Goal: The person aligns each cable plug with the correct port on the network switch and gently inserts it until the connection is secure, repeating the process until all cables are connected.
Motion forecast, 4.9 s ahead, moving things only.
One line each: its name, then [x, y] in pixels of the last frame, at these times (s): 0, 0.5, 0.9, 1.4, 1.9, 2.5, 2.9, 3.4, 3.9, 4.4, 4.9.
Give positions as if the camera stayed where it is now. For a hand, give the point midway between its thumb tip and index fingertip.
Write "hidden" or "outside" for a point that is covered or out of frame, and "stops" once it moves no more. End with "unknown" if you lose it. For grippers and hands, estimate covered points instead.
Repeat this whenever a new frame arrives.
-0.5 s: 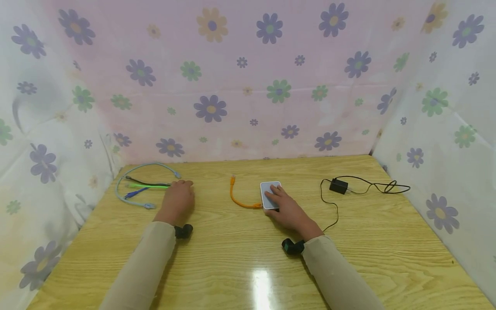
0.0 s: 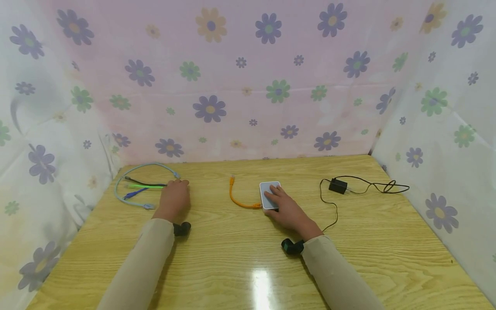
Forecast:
green ethernet cable: [156, 188] [156, 189] [155, 190] [157, 192] [158, 192] [165, 201] [175, 199] [186, 199] [191, 203] [196, 205] [203, 204]
left hand: [182, 187] [180, 192] [181, 190] [179, 190] [186, 186] [198, 188] [208, 190] [216, 193] [223, 195] [226, 197] [232, 198]

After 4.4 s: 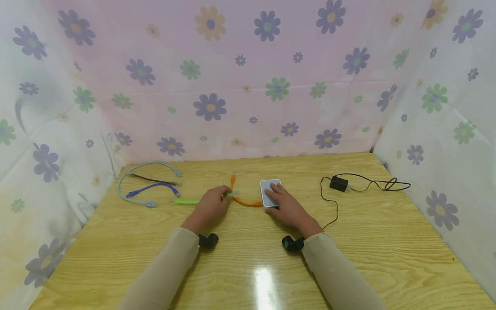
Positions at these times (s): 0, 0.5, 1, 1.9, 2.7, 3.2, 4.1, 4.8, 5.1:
green ethernet cable: [197, 202] [203, 202] [208, 202] [214, 199] [221, 197] [222, 202] stops
left hand: [227, 195] [232, 196] [238, 196] [243, 196] [247, 197] [249, 198] stops

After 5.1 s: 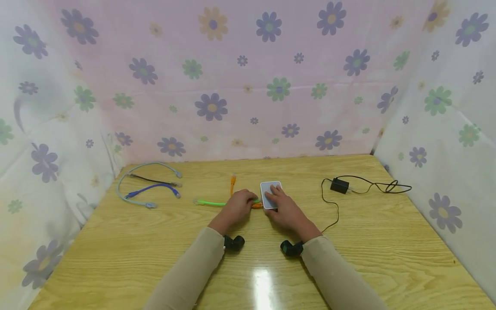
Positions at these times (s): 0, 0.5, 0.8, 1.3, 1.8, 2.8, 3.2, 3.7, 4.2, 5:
dark blue ethernet cable: [153, 186] [153, 186] [153, 186] [153, 186] [153, 186] [153, 186] [153, 186] [153, 186] [152, 186] [159, 195]
left hand: [252, 200] [252, 201] [252, 200] [252, 201] [249, 201] [196, 193] [181, 190] [172, 191] [174, 191] [187, 189]

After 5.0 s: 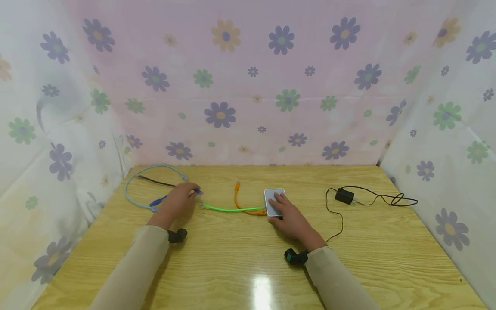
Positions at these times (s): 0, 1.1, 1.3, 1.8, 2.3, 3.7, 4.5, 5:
dark blue ethernet cable: [167, 197] [209, 182] [213, 181] [220, 185] [227, 189] [246, 198] [252, 201] [255, 202]
left hand: [194, 192] [209, 184] [211, 183] [218, 187] [224, 190] [242, 198] [248, 201] [251, 203]

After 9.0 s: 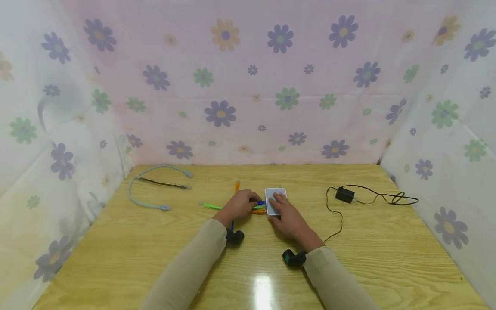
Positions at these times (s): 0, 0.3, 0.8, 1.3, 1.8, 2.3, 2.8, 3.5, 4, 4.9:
dark blue ethernet cable: [259, 203] [260, 203] [260, 203] [239, 209] stops
left hand: [254, 203] [255, 203] [253, 202] [247, 201] [237, 197] [224, 196] [212, 193] [198, 190] [190, 186] [180, 184]

